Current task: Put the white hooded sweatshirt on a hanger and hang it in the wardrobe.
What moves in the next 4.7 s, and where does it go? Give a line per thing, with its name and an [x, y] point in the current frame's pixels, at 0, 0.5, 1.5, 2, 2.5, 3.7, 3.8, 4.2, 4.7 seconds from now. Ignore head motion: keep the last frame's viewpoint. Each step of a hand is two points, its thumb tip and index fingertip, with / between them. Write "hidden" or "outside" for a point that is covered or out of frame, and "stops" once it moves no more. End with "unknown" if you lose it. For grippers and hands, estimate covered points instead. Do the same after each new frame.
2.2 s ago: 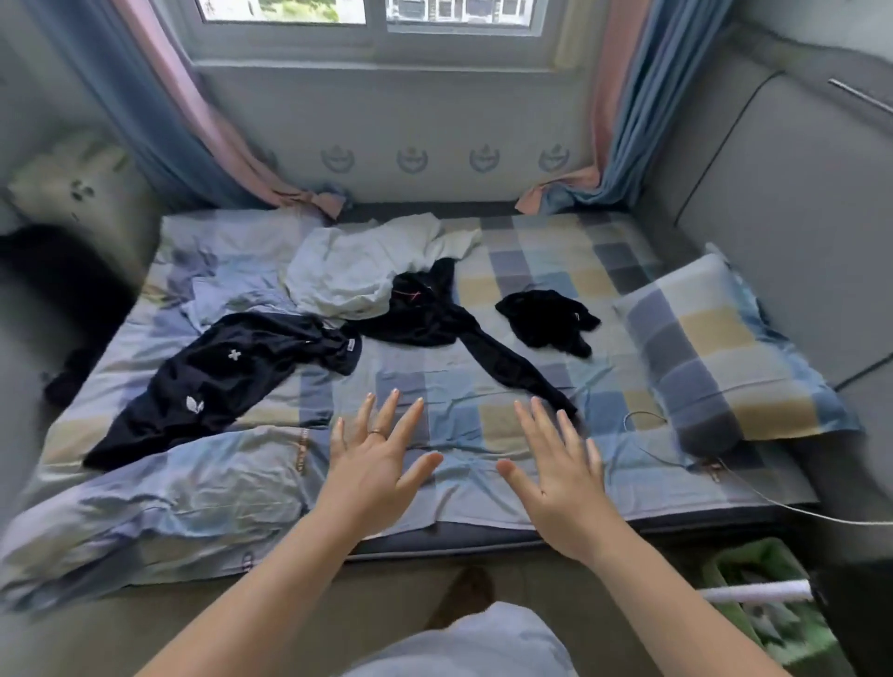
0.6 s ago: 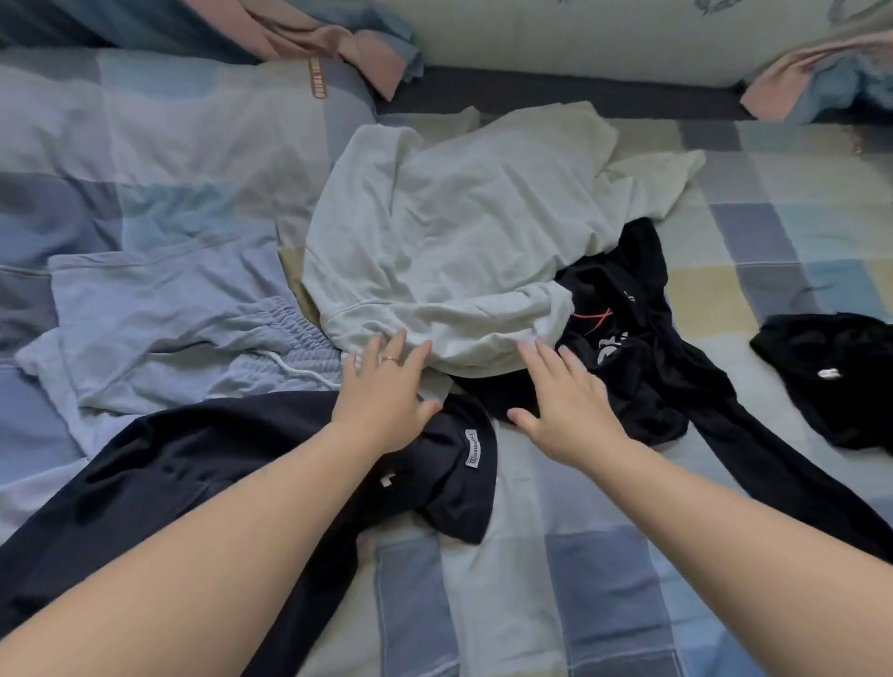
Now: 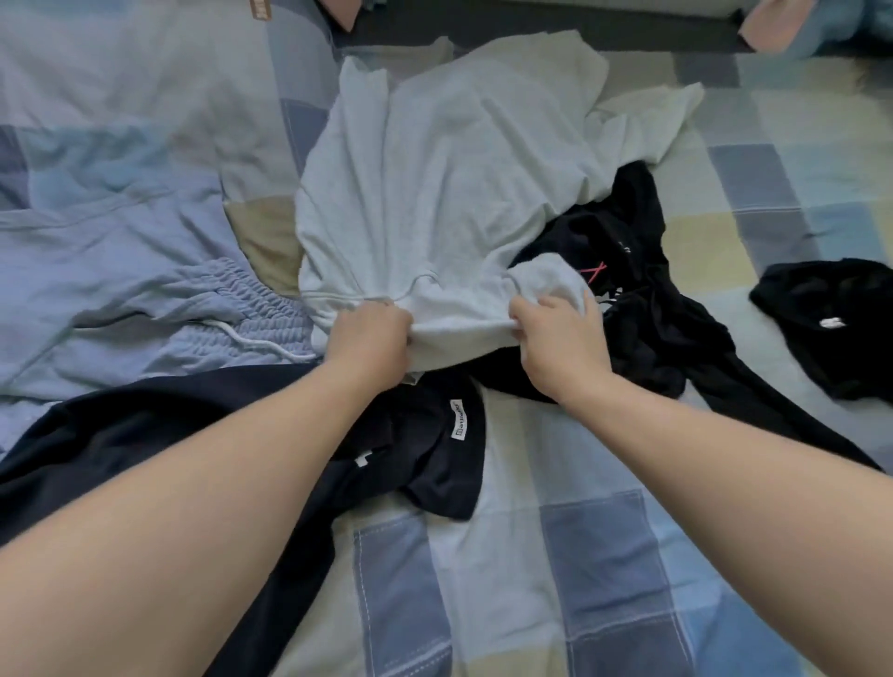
white hooded sweatshirt: [453, 195] [591, 348] [682, 547] [598, 436] [574, 427] outside outside hidden hidden
left hand: [395, 333]/[401, 338] outside outside [537, 290]/[516, 240] [496, 308]/[498, 291] outside outside unknown
right hand: [536, 336]/[517, 324] outside outside [618, 335]/[627, 278] [570, 306]/[553, 282] outside outside unknown

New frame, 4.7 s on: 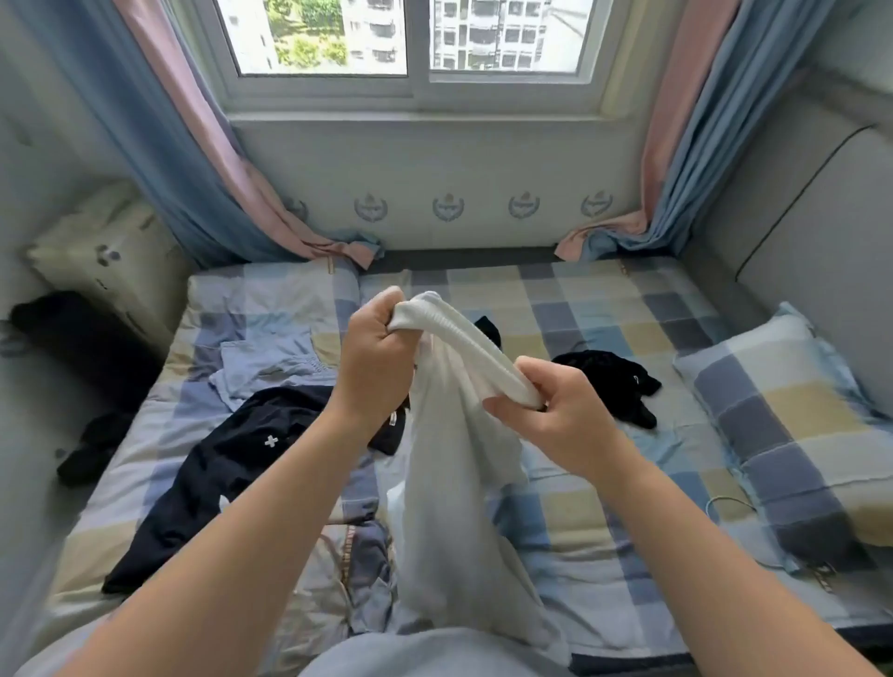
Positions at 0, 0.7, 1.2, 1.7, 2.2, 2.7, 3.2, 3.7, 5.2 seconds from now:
white hooded sweatshirt: [453, 482] [268, 453] [271, 471] [301, 470] [318, 501] [211, 447] [151, 401] [203, 475] [254, 470]
left hand: [409, 325]/[400, 337] [245, 262]/[246, 255] [300, 318]/[306, 329] [252, 295]/[270, 297] [372, 406]/[376, 368] [260, 210]/[285, 225] [234, 152]/[233, 186] [361, 326]/[358, 311] [345, 357]/[334, 264]
right hand: [484, 402]/[528, 408] [400, 309]/[418, 336] [330, 316]/[359, 308] [426, 430]/[443, 440] [366, 340]/[372, 353] [347, 316]/[368, 326] [333, 247]/[386, 279] [332, 194]/[352, 222] [370, 333]/[402, 315]

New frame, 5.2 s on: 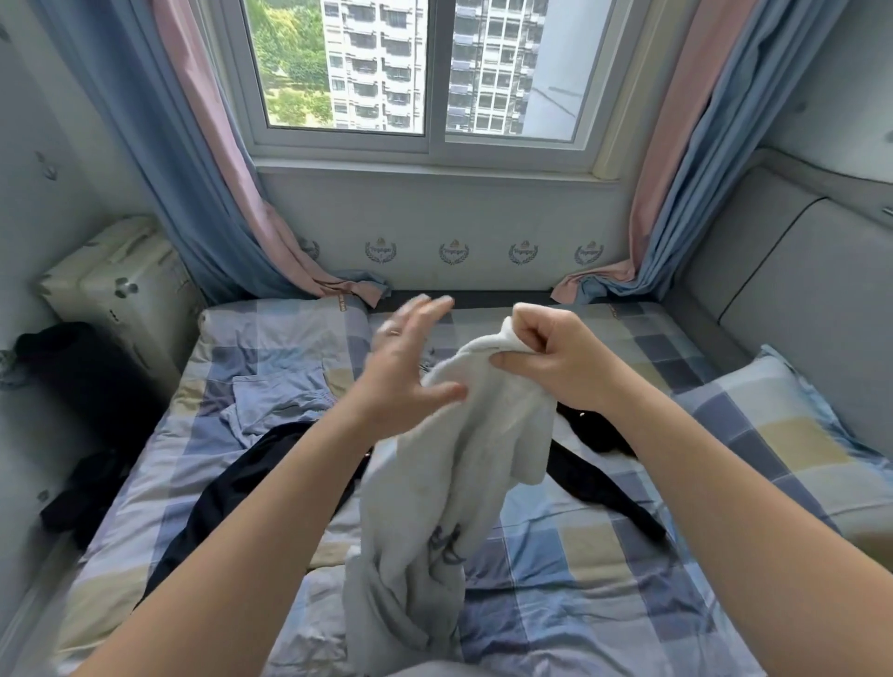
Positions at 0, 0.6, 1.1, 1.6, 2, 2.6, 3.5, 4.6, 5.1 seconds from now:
white hooded sweatshirt: [440, 482] [445, 478] [434, 483] [495, 491] [497, 485] [427, 511] [518, 501] [419, 500] [411, 539]
left hand: [462, 386]/[450, 303] [449, 328]/[473, 339] [418, 354]/[404, 332] [505, 458]/[488, 411] [466, 384]/[468, 414] [429, 348]/[453, 364] [501, 463]/[479, 429] [420, 423]/[441, 410] [408, 438]/[394, 431]
right hand: [493, 363]/[537, 347] [503, 417]/[497, 402] [506, 414]/[500, 408] [517, 346]/[502, 328] [538, 334]/[541, 314] [443, 483]/[443, 460] [538, 375]/[529, 374] [508, 448]/[534, 412] [428, 472]/[436, 473]

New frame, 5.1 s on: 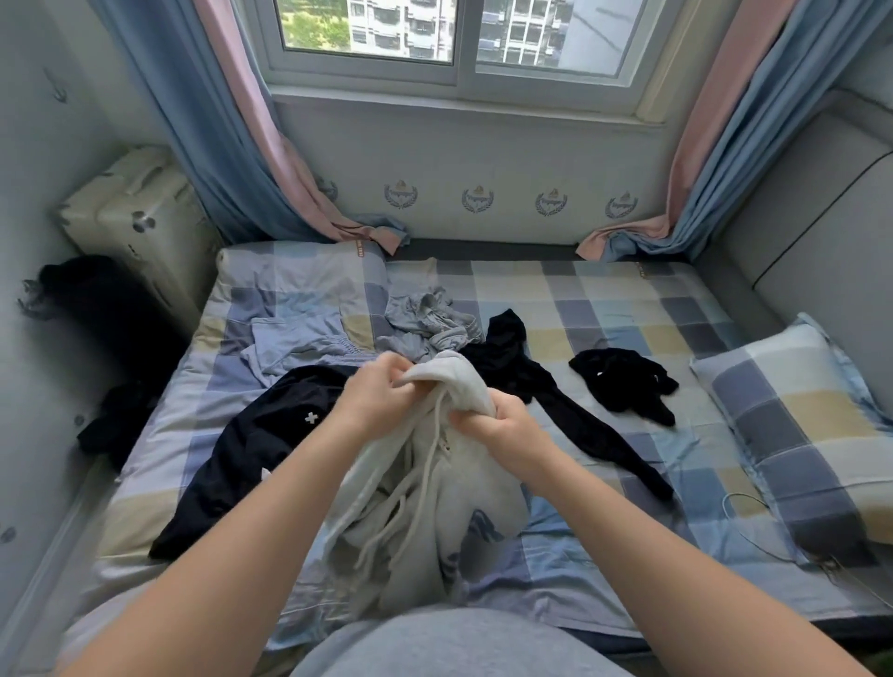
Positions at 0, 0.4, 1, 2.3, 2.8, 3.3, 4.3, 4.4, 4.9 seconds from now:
white hooded sweatshirt: [430, 482] [486, 487] [462, 493] [475, 504] [554, 563] outside hidden hidden hidden
left hand: [429, 384]/[415, 377] [448, 424]/[442, 477] [415, 394]/[412, 401] [433, 441]/[448, 434] [543, 488]/[553, 519] outside unknown
right hand: [450, 419]/[458, 419] [499, 409]/[491, 396] [545, 436]/[529, 435] [580, 502]/[561, 495] [647, 622]/[637, 620] outside unknown

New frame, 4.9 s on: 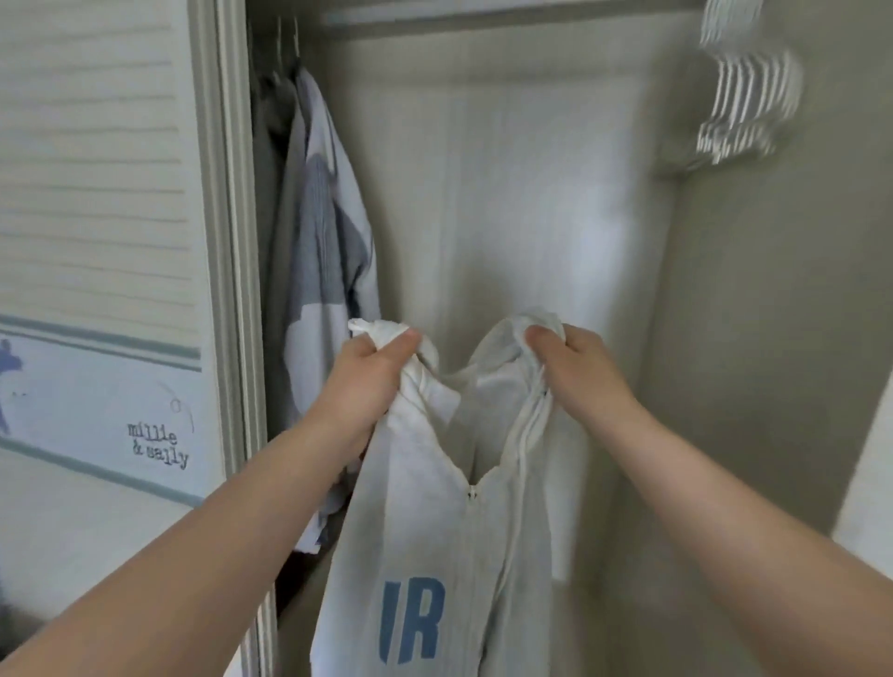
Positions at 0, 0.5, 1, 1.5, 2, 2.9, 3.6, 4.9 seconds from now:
white hooded sweatshirt: [446, 523] [491, 278] [506, 246] [512, 249] [475, 237] outside hidden hidden
white wire hanger: hidden hidden hidden [690, 75] outside outside hidden hidden
left hand: [413, 333]/[419, 355] [463, 80]/[458, 76] [523, 72]/[517, 62] [521, 79]/[515, 78] outside/[456, 8] unknown
right hand: [532, 328]/[528, 363] [577, 81]/[595, 96] [731, 19]/outside [747, 1]/outside [701, 14]/[688, 4] outside unknown

